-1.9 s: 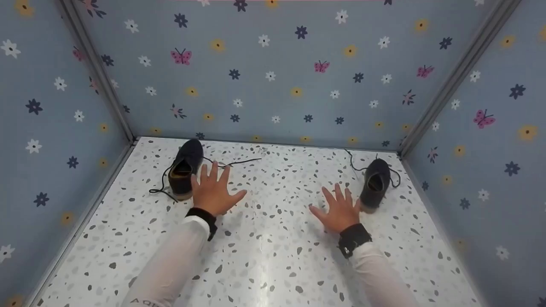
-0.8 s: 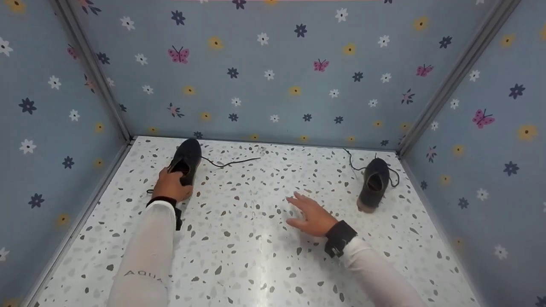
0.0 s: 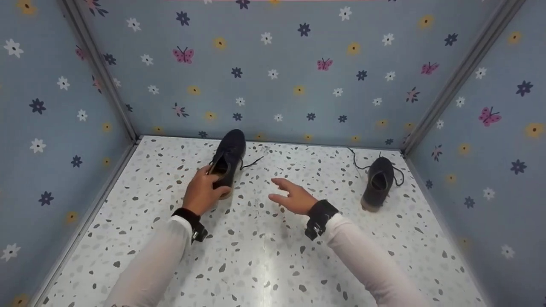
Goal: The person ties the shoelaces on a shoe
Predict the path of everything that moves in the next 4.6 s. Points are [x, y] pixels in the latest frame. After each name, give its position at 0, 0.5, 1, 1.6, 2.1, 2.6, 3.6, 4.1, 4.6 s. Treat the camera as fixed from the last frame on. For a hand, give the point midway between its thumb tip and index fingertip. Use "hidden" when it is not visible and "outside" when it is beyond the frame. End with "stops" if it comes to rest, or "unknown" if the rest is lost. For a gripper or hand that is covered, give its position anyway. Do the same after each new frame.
dark navy shoe: [228, 159] [261, 165] [274, 172] [285, 181] [292, 183] [310, 189] [277, 206] [278, 199] [274, 203]
black shoelace: [232, 154] [264, 161] [277, 170] [283, 176] [281, 178] [293, 191] [275, 199] [279, 192] [288, 196]
left hand: [221, 181] [248, 193] [259, 201] [259, 192] [262, 192] [250, 186] [257, 212] [258, 205] [256, 206]
right hand: [265, 183] [266, 168] [274, 171] [287, 176] [295, 176] [312, 180] [284, 200] [297, 201] [320, 186]

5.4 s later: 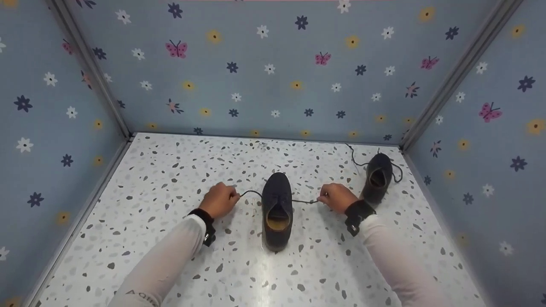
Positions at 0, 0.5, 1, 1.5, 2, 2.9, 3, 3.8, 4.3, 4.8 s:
black shoelace: [278, 200] [278, 200] [279, 200] [278, 200] [279, 199] [293, 194] [293, 192] [293, 183] [290, 185] [288, 184]
left hand: [232, 196] [242, 195] [255, 193] [253, 182] [260, 163] [277, 171] [279, 171] [288, 181] [284, 182] [279, 180]
right hand: [313, 196] [316, 191] [317, 201] [319, 203] [317, 193] [305, 156] [302, 154] [289, 141] [289, 150] [301, 165]

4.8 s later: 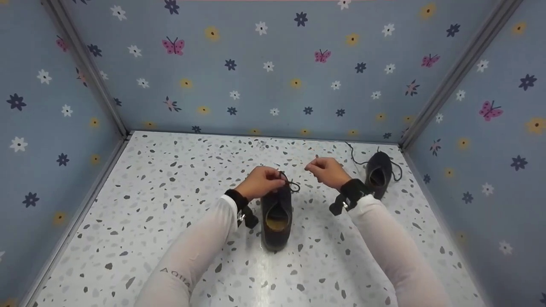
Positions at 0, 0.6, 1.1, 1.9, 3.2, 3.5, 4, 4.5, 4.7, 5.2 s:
black shoelace: [288, 183] [288, 184] [290, 183] [289, 182] [277, 188] [277, 188] [284, 180] [278, 184] stops
left hand: [278, 179] [278, 177] [276, 176] [273, 176] [268, 179] [265, 181] [264, 182] [266, 184] stops
right hand: [300, 164] [288, 185] [295, 186] [306, 186] [275, 193] [276, 195] [297, 175] [282, 180] stops

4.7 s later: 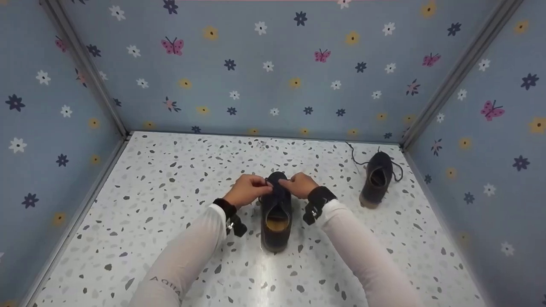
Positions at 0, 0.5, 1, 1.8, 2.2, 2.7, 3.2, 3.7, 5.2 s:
black shoelace: [276, 186] [278, 187] [278, 188] [287, 183] [287, 183] [286, 186] [283, 187] [278, 192] [277, 200]
left hand: [266, 184] [267, 186] [267, 187] [266, 183] [266, 182] [266, 173] [255, 164] [244, 164] [237, 180]
right hand: [280, 181] [282, 184] [284, 185] [321, 157] [325, 149] [320, 152] [324, 156] [329, 158] [331, 173]

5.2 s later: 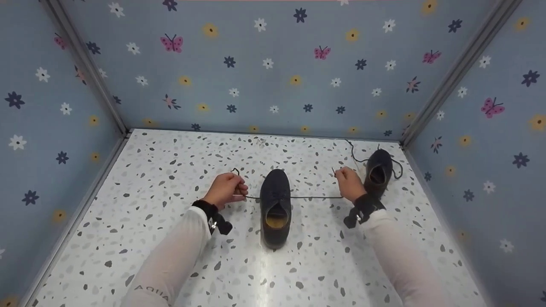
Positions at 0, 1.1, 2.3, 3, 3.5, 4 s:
left hand: [237, 178] [253, 203] [256, 199] [258, 194] stops
right hand: [331, 170] [329, 167] [241, 144] [295, 146] [276, 184] [264, 192]

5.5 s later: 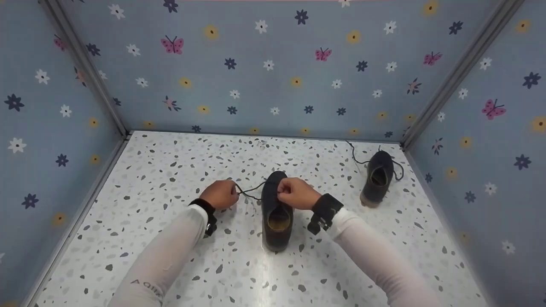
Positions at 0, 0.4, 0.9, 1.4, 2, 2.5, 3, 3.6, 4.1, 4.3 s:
black shoelace: [264, 189] [266, 188] [278, 195] [278, 198] [279, 197] [278, 193] [281, 191] [280, 195] stops
left hand: [228, 194] [235, 196] [266, 231] [283, 257] [282, 235] [266, 185] [273, 182] [267, 182] stops
right hand: [274, 192] [273, 187] [281, 182] [279, 181] [280, 181] [278, 181] [276, 181] [282, 189] [276, 205] [277, 202]

